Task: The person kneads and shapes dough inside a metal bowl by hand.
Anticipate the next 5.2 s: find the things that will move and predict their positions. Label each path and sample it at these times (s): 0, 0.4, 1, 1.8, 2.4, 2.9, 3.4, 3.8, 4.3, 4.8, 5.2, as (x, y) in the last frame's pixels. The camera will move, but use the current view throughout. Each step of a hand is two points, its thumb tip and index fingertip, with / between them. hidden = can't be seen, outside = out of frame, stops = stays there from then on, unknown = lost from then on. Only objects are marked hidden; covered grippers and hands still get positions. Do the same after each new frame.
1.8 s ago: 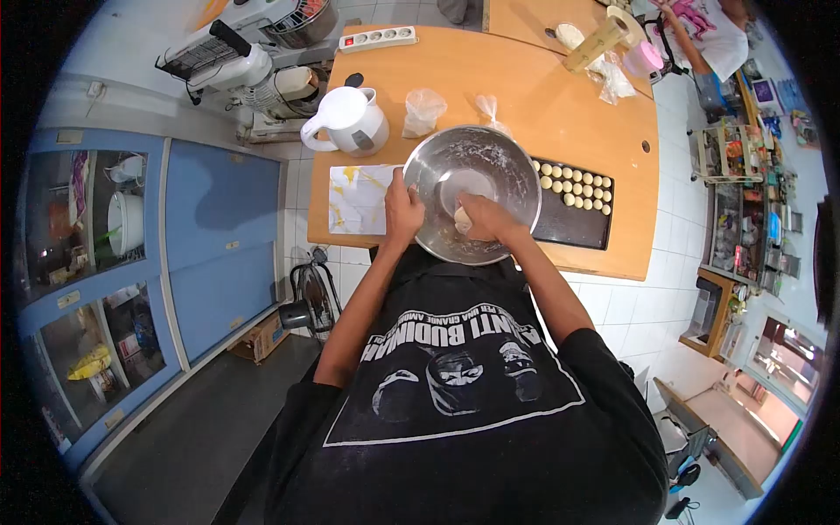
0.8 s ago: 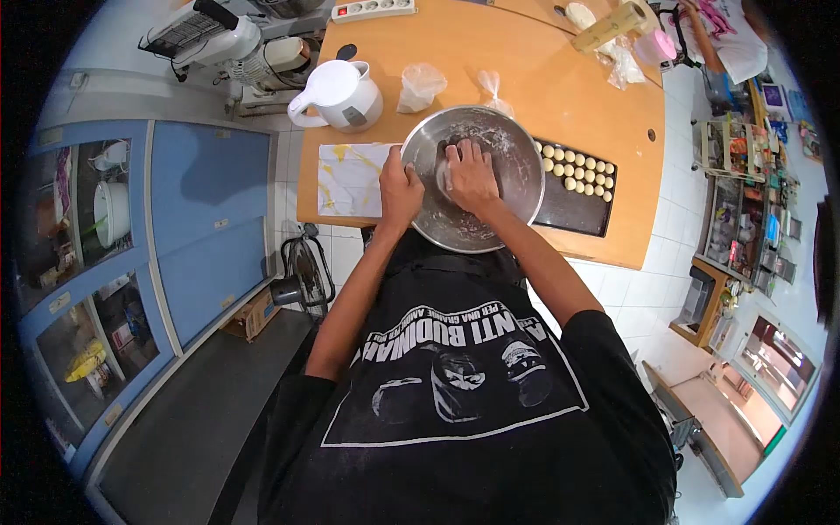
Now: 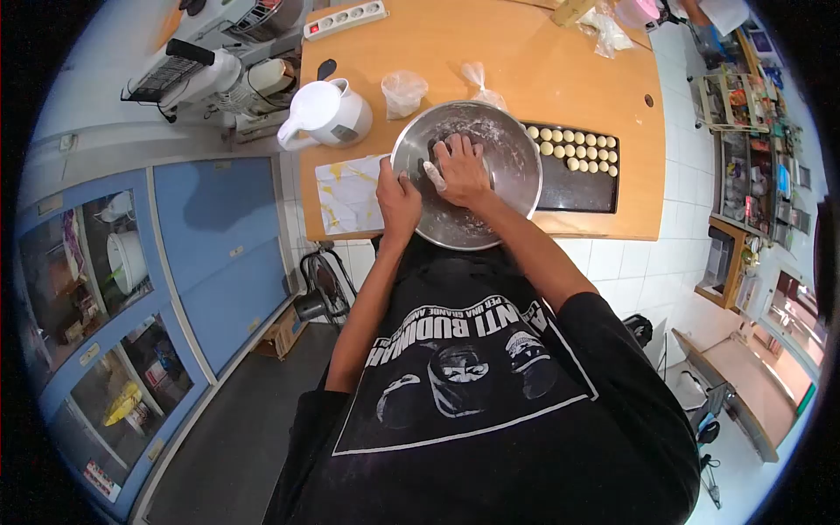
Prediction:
lump of pale dough: (449, 181) (460, 175) (464, 181) (464, 197) (451, 191) (456, 185) (453, 181) (458, 191) (467, 190) (462, 183) (456, 186)
right hand: (429, 165)/(439, 150) (463, 180)/(455, 156) (471, 185)/(458, 164) (453, 181)/(462, 173) (434, 182)/(436, 163) (426, 173)/(437, 156) (441, 154)/(452, 147) (462, 198)/(446, 173) (479, 190)/(466, 174) (469, 180)/(459, 167) (445, 182)/(448, 174)

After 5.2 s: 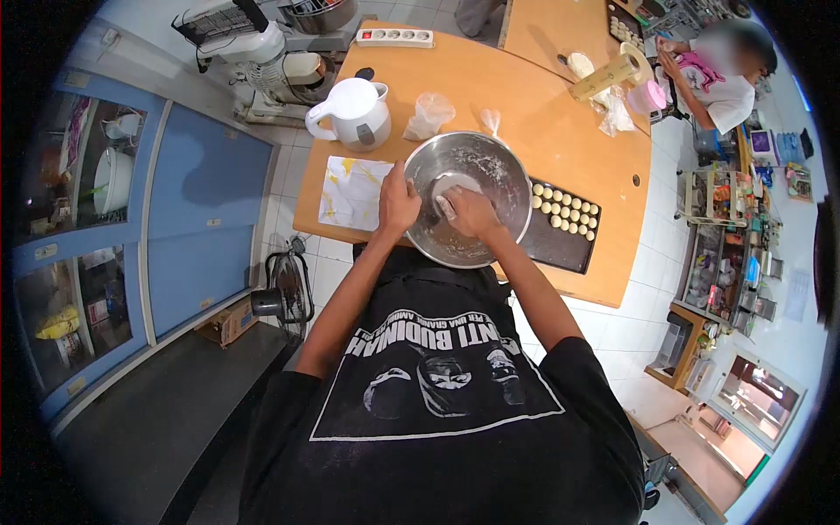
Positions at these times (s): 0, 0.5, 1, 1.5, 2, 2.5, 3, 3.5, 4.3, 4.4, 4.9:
right hand: (444, 203)/(448, 198) (438, 194)/(446, 180) (434, 181)/(448, 174) (458, 176)/(455, 179) (456, 220)/(466, 197) (450, 213)/(457, 194) (436, 204)/(442, 185) (436, 198)/(440, 182) (445, 214)/(446, 187) (455, 227)/(452, 194) (461, 208)/(471, 181)

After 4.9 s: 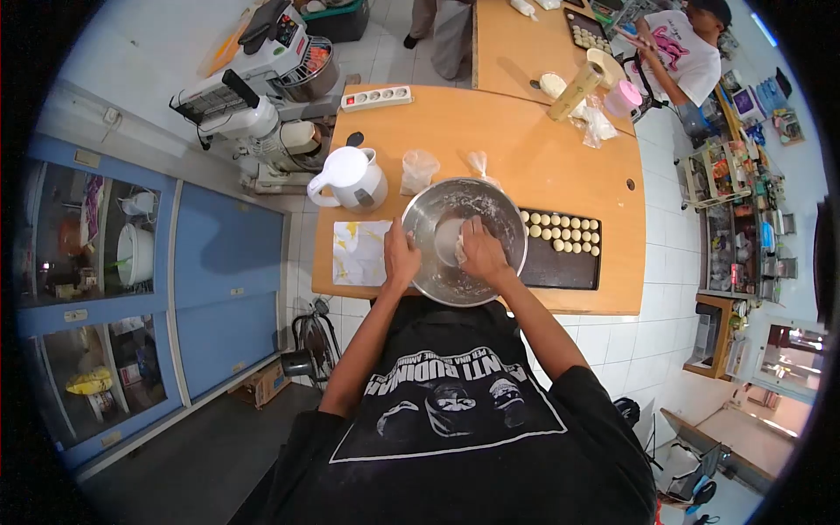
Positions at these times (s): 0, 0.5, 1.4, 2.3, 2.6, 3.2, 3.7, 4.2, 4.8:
lump of pale dough: (463, 249) (453, 249) (452, 243) (452, 254) (448, 265) (444, 253) (442, 249) (444, 248) (458, 264)
right hand: (461, 252)/(465, 225) (446, 246)/(447, 222) (441, 227)/(452, 217) (447, 250)/(450, 229) (444, 264)/(453, 237) (439, 244)/(447, 230) (436, 240)/(442, 236) (435, 238)/(442, 229) (454, 273)/(461, 248)

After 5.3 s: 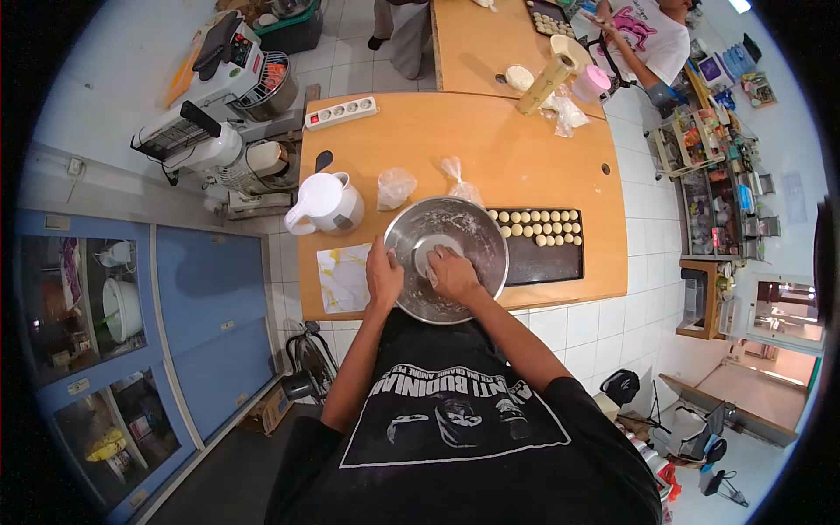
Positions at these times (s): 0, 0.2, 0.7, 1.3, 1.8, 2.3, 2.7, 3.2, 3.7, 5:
lump of pale dough: (437, 274) (435, 273) (429, 263) (427, 281) (421, 278) (418, 266) (425, 274) (435, 268) (422, 259) (422, 260)
right hand: (429, 271)/(432, 256) (426, 263)/(431, 257) (417, 252)/(428, 257) (420, 277)/(432, 274) (414, 273)/(422, 274) (404, 257)/(417, 262) (421, 281)/(423, 262) (426, 248)/(430, 262) (417, 266)/(426, 245) (414, 245)/(421, 243)

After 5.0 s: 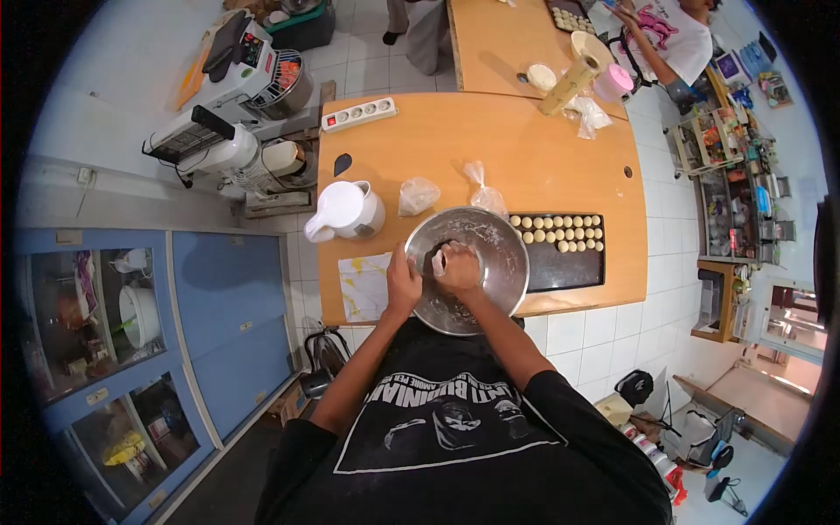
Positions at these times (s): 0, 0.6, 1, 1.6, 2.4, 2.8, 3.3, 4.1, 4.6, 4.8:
lump of pale dough: (445, 270) (451, 281) (456, 287) (452, 273) (447, 272) (442, 284) (440, 292) (442, 276) (446, 277) (453, 281)
right hand: (438, 255)/(444, 253) (447, 284)/(450, 269) (454, 286)/(455, 272) (443, 263)/(453, 266) (447, 245)/(456, 249) (432, 283)/(440, 271) (430, 284)/(434, 273) (431, 262)/(441, 270) (448, 255)/(455, 254) (450, 274)/(455, 268)

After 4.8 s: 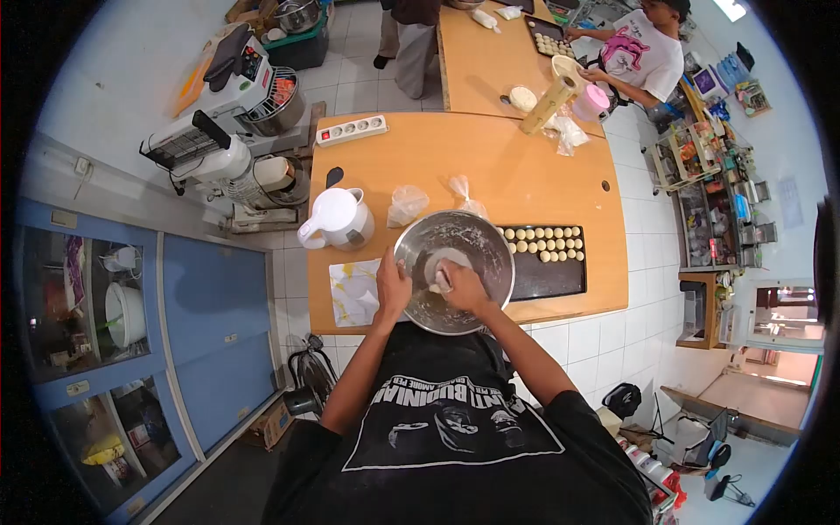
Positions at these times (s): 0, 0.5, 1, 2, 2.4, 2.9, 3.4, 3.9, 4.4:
lump of pale dough: (441, 283) (428, 305) (429, 287) (437, 298) (444, 275) (440, 273) (442, 269) (444, 284) (454, 280)
right hand: (438, 277)/(443, 271) (419, 293)/(424, 280) (419, 281)/(423, 278) (428, 295)/(435, 281) (445, 278)/(443, 261) (432, 271)/(438, 267) (434, 258)/(442, 260) (442, 289)/(440, 270) (444, 262)/(441, 271)

